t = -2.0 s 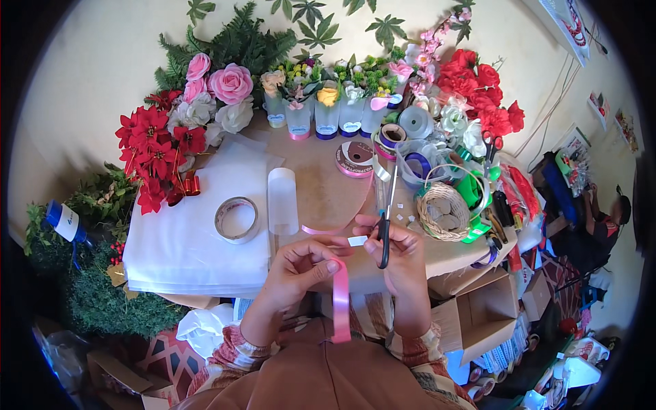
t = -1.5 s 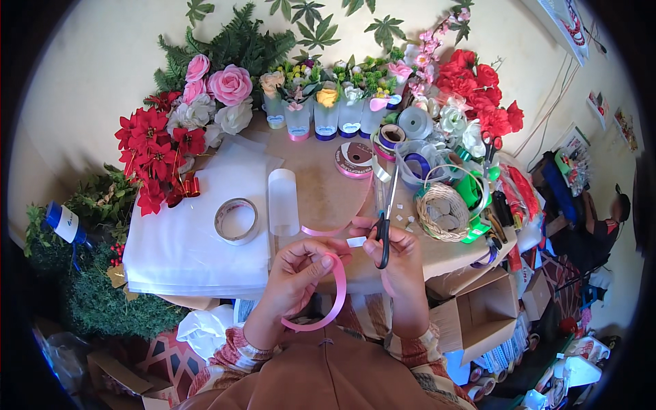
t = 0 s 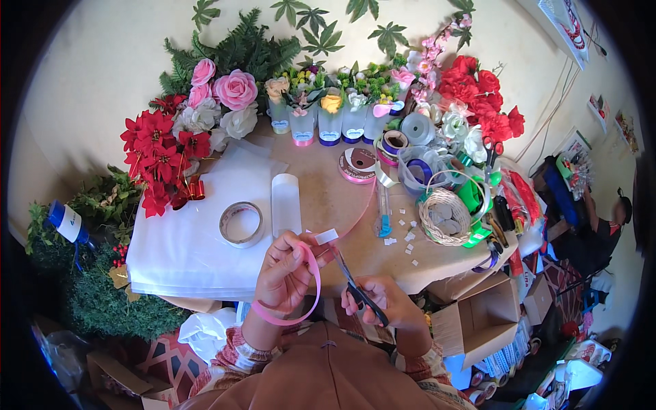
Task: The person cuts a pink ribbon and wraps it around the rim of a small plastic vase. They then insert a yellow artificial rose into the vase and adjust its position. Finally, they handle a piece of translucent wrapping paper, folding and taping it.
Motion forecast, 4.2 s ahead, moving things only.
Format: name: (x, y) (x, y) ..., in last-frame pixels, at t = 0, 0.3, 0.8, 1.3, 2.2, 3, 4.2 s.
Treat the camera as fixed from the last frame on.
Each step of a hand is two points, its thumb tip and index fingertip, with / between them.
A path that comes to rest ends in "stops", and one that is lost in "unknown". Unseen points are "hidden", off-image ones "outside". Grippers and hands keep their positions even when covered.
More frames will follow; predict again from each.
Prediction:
scissors with black and orange handles: (353, 287) (350, 285) (353, 282) (355, 282) (357, 279) (358, 278) (403, 240)
small white piece of double-sided tape: (326, 237) (325, 236) (334, 243) (335, 246) (341, 243) stops
left hand: (296, 252)/(299, 248) (294, 250)/(296, 247) (304, 256)/(310, 255) (308, 262)/(312, 258) (310, 264)/(310, 264) (312, 258)/(311, 260) (311, 270)/(307, 273)
right hand: (353, 319)/(356, 308) (351, 320)/(355, 307) (355, 320)/(351, 302) (349, 313)/(364, 305) (355, 311)/(363, 300) (353, 307)/(361, 301) (411, 257)/(424, 252)

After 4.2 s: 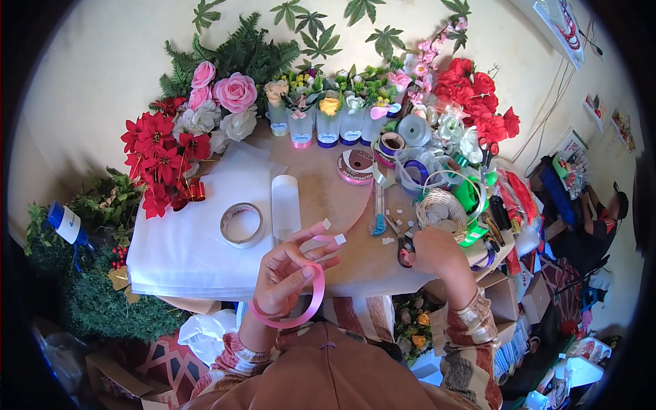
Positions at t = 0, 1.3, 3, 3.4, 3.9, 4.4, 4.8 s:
cut strip of pink satin ribbon: (312, 310) (348, 308) (320, 310) (332, 299) (325, 302) (319, 307) (318, 308)
small white piece of double-sided tape: (340, 239) (336, 255) (334, 256) (339, 254) (339, 252) hidden hidden
left hand: (311, 268)/(308, 270) (326, 263)/(333, 252) (331, 262)/(331, 258) stops
right hand: (409, 256)/(421, 251) (342, 261)/(343, 256) (339, 259)/(340, 257) (342, 255)/(342, 251) (344, 255)/(345, 245) (341, 260)/(341, 246) (339, 260)/(341, 247)

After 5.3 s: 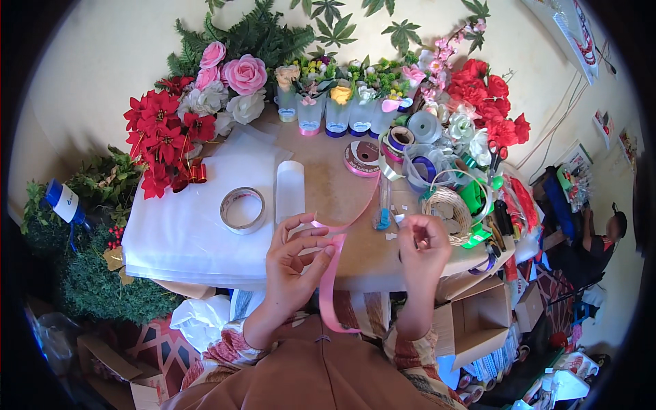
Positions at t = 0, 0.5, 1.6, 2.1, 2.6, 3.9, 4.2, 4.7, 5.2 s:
cut strip of pink satin ribbon: (326, 293) (328, 291) (325, 308) (334, 325) (345, 311) (338, 304) stops
left hand: (332, 252)/(332, 241) (338, 258)/(323, 229) (355, 331)/(362, 311) (351, 332)/(368, 315) (339, 266)/(350, 263) (335, 265)/(341, 251) (336, 266)/(341, 250) (336, 262)/(340, 247) (335, 265)/(342, 253)
right hand: (399, 227)/(403, 223) (402, 226)/(403, 220) (338, 300)/(327, 249) (336, 335)/(308, 278) (344, 280)/(352, 225) (343, 252)/(346, 250) (343, 252)/(347, 248) (345, 252)/(349, 238) (343, 253)/(344, 247)

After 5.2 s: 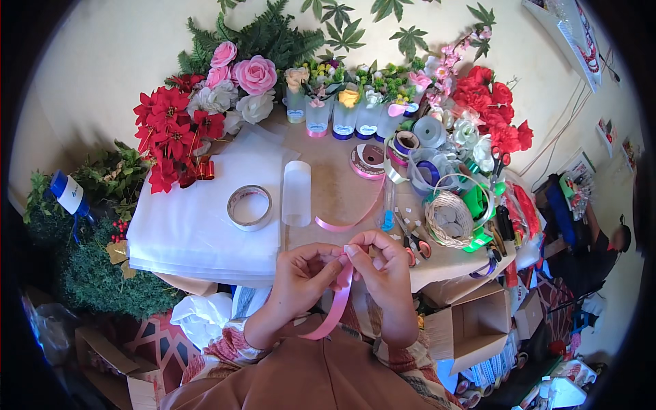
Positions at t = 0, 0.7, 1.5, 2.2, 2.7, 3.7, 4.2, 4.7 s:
cut strip of pink satin ribbon: (339, 302) (324, 300) (326, 301) (323, 303) (319, 303) (318, 303) (325, 295) (329, 293)
right hand: (348, 251)/(349, 246) (350, 248)/(347, 241) (351, 258)/(351, 243) (352, 257)/(353, 245) (352, 257)/(354, 246) (352, 256)/(352, 243) (410, 221)/(412, 217) (393, 228)/(390, 230)

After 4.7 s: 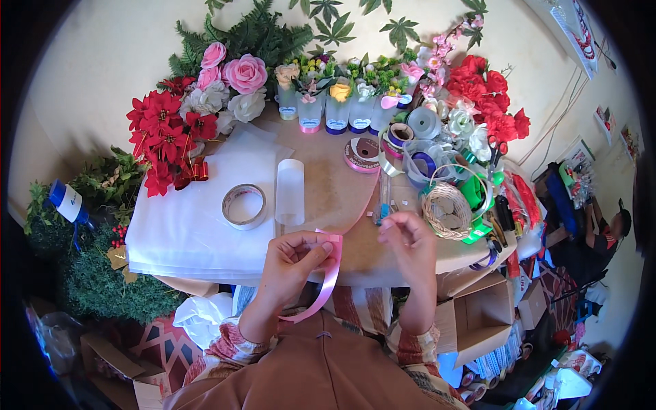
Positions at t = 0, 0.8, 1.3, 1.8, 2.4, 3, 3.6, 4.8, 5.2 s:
cut strip of pink satin ribbon: (326, 289) (353, 287) (362, 286) (377, 279) (377, 260) (374, 262) (362, 264) (359, 255) (359, 254)
translucent plastic cylinder vase: (290, 192) (290, 192) (290, 192) (306, 199) (332, 261) (325, 263) (328, 270) (332, 274) (333, 274)
left hand: (327, 248)/(331, 241) (328, 257)/(336, 249) (307, 190)/(292, 148) (315, 166)/(302, 153) (320, 216)/(340, 212) (312, 235)/(330, 218) (323, 250)/(322, 224) (330, 261)/(324, 226) (330, 261)/(325, 227)
right hand: (389, 222)/(386, 224) (353, 253)/(327, 257) (386, 258)/(378, 257) (401, 260)/(394, 261) (388, 267)/(389, 262) (405, 277)/(402, 270) (372, 266)/(375, 258) (357, 261)/(362, 251) (356, 259)/(362, 251)

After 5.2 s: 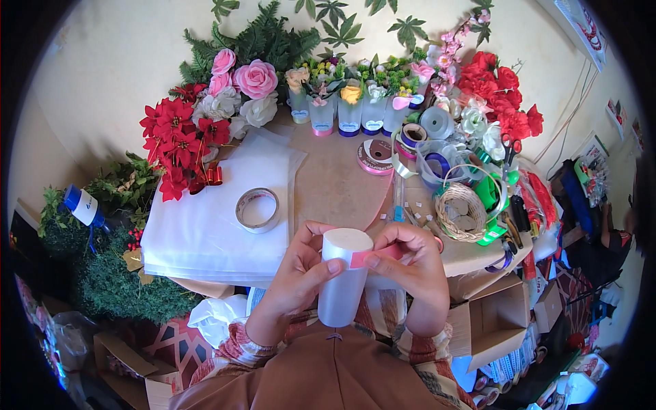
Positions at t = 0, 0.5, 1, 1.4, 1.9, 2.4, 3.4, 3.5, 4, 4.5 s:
cut strip of pink satin ribbon: (369, 257) (373, 254) (355, 257) (349, 262) (343, 263) (346, 260) (344, 250) stops
left hand: (340, 264)/(336, 230) (343, 264)/(332, 235) (328, 257)/(332, 238) (320, 258)/(341, 238) (301, 251)/(347, 237) (304, 245)/(336, 239) (331, 248)/(323, 240) (330, 249)/(325, 240) (333, 254)/(340, 233) (329, 251)/(342, 231)
right hand: (367, 262)/(373, 254) (357, 261)/(368, 253) (362, 261)/(370, 253) (359, 263)/(366, 256) (362, 261)/(365, 255) (360, 260)/(369, 255) (352, 252)/(361, 249) stops

